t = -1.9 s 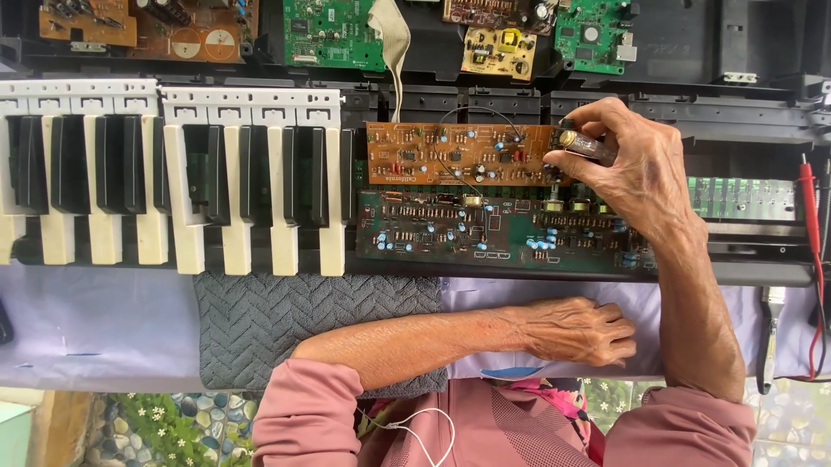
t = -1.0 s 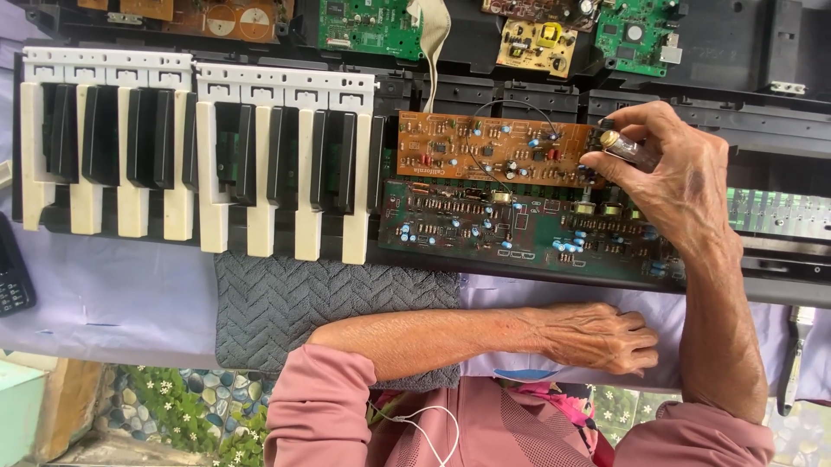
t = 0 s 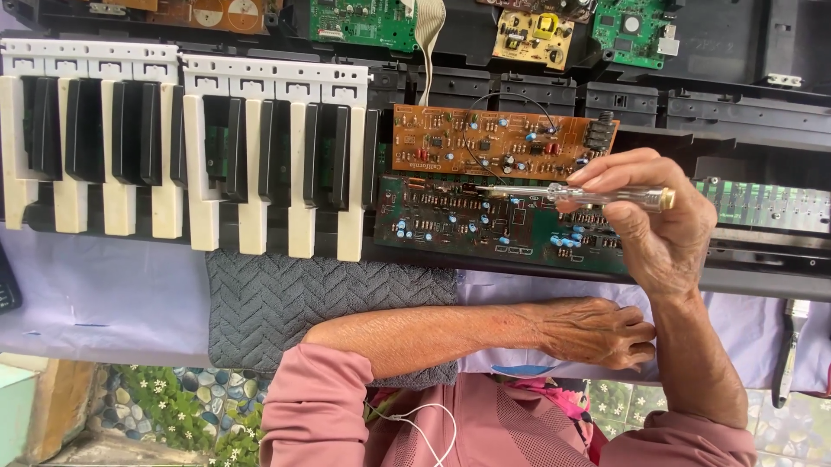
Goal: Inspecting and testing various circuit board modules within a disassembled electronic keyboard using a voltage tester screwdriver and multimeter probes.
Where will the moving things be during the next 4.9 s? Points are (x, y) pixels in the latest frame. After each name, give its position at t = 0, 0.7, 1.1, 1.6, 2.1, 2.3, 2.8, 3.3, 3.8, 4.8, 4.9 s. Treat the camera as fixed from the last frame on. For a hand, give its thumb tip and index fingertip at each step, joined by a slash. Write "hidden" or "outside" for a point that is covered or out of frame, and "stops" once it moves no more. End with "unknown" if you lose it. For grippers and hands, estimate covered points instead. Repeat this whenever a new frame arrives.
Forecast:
clear-handled voltage tester screwdriver: (578, 196) (566, 200) (583, 199) (574, 201) (757, 190) (756, 182) (720, 213) (699, 213) (698, 213) (751, 174) (753, 175)
left hand: (628, 340)/(631, 344) (633, 341)/(635, 346) (638, 347)/(638, 346) (635, 343)/(639, 345) (639, 347)/(631, 346) (639, 358)/(625, 346) stops
right hand: (609, 213)/(604, 185) (579, 224)/(580, 196) (613, 220)/(610, 191) (598, 222)/(597, 194) outside/(823, 173) outside/(810, 163) (786, 209)/(743, 196) (728, 201)/(709, 200) (724, 203)/(706, 197) (794, 163)/(772, 157) (806, 170)/(776, 157)

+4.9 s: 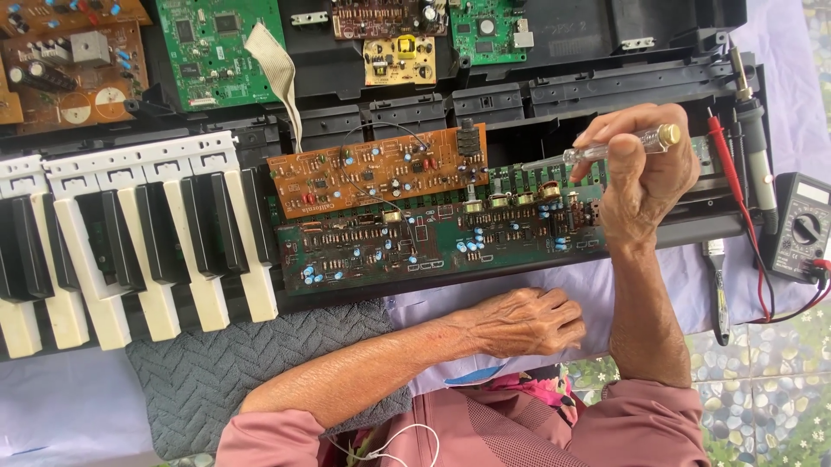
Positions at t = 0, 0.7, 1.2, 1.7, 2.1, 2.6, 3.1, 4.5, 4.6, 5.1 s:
clear-handled voltage tester screwdriver: (595, 152) (660, 167) (638, 149) (573, 180) (572, 181) (585, 174) (588, 155) (539, 198) (539, 194) (533, 192)
right hand: (625, 141)/(613, 130) (719, 143)/(673, 145) (610, 158)/(608, 150) (554, 201)/(554, 179) (550, 201)/(556, 181) (553, 201)/(556, 172) (603, 155)/(585, 144) (518, 204)/(528, 198) (523, 198)/(531, 193) (538, 198)/(536, 185)

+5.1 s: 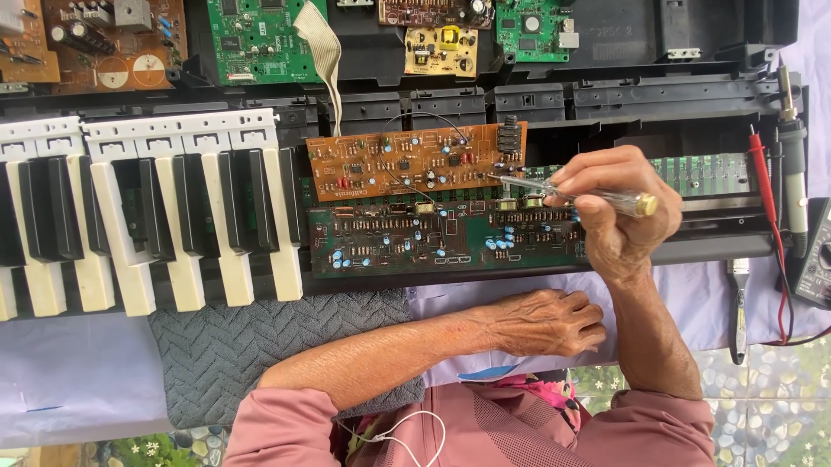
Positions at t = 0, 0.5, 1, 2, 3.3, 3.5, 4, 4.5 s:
clear-handled voltage tester screwdriver: (571, 192) (567, 201) (543, 203) (560, 197) (509, 203) (509, 200) (502, 199) (493, 190)
left hand: (591, 336)/(580, 328) (593, 337)/(587, 327) (596, 340)/(585, 327) (580, 324)/(581, 327) (584, 321)/(584, 321) stops
right hand: (578, 198)/(574, 185) (571, 215)/(560, 199) (536, 221)/(533, 202) (569, 209)/(568, 190) (511, 233)/(515, 210) (512, 227)/(517, 206) (501, 224)/(508, 203) (494, 213)/(504, 193)

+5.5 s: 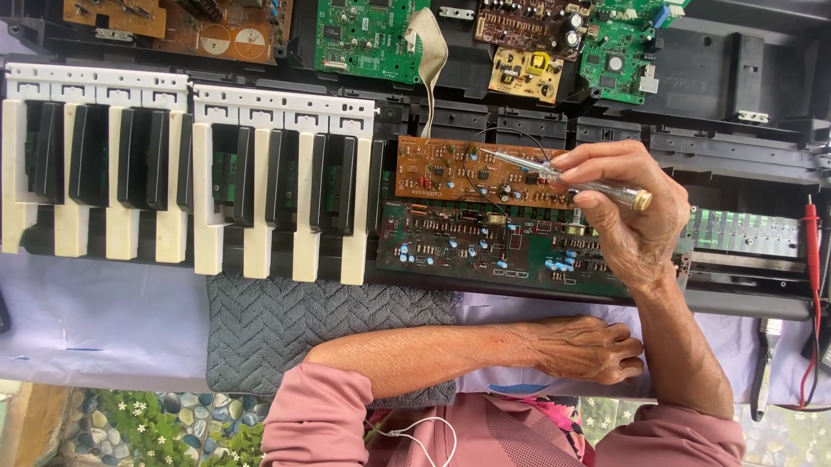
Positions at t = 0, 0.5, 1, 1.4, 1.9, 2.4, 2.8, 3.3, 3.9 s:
clear-handled voltage tester screwdriver: (565, 176) (569, 168) (570, 164) (576, 153) (574, 156) (632, 165) (648, 176) (572, 183) (536, 191)
right hand: (571, 198)/(577, 177) (589, 184)/(586, 163) (589, 185)/(594, 155) (603, 170)/(610, 138) (597, 173)/(609, 146) (647, 177)/(669, 147) (647, 183)/(682, 161) (597, 209)/(597, 182) (549, 225)/(552, 197)

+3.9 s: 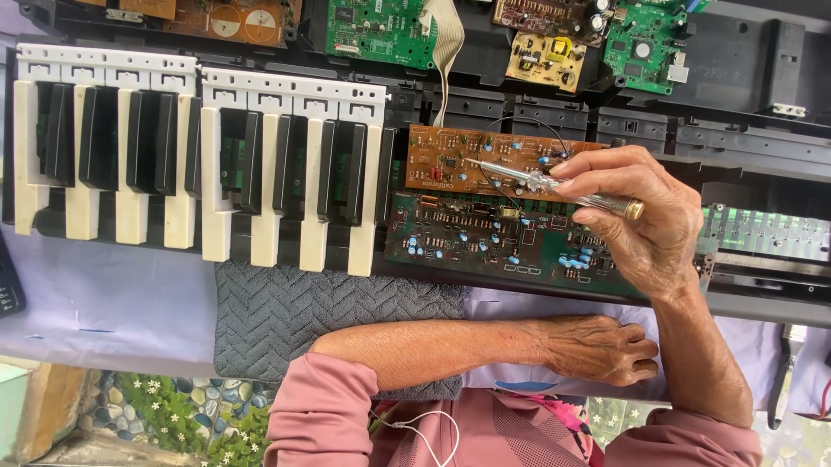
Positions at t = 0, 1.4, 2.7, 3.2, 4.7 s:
clear-handled voltage tester screwdriver: (554, 185) (510, 187) (474, 150) (482, 153) (490, 189)
left hand: (635, 361)/(639, 361) (643, 359)/(646, 354) (640, 359)/(656, 354) (640, 359)/(655, 353) (636, 354)/(648, 353)
right hand: (567, 222)/(571, 193) (510, 208)/(524, 178) (452, 172)/(460, 141) (453, 181)/(469, 142) (468, 207)/(458, 179)

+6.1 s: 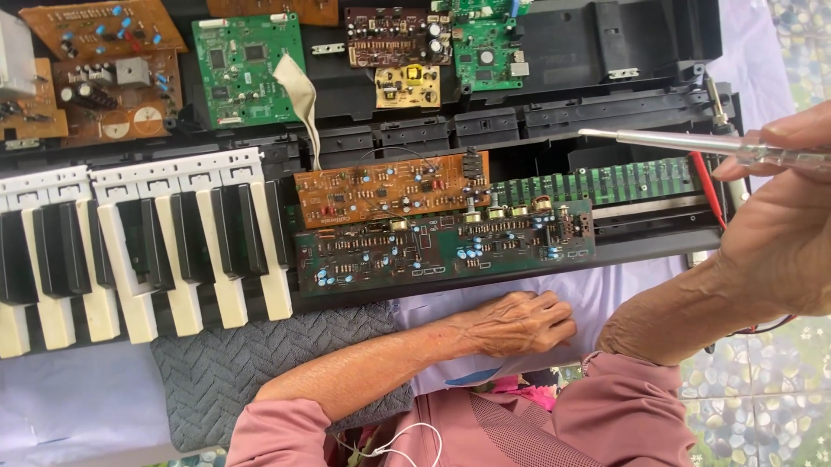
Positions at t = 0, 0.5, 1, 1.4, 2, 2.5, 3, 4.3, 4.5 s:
clear-handled voltage tester screwdriver: (727, 147) (758, 141) (757, 129) (715, 160) (677, 157) (660, 178) (638, 190) (632, 224) (626, 221)
left hand: (564, 330)/(553, 328) (565, 330)/(556, 326) (573, 332)/(562, 327) (581, 343)/(575, 340) (563, 334)/(557, 329) (562, 338)/(554, 335) (558, 331)/(557, 332) (561, 336)/(553, 330) (562, 336)/(554, 330)
right hand: outside/(791, 128) outside outside (769, 163)/(785, 125) (727, 164)/(740, 105) (712, 148)/(692, 152) (666, 170)/(656, 172) (652, 224)/(627, 208) (633, 219)/(613, 207)

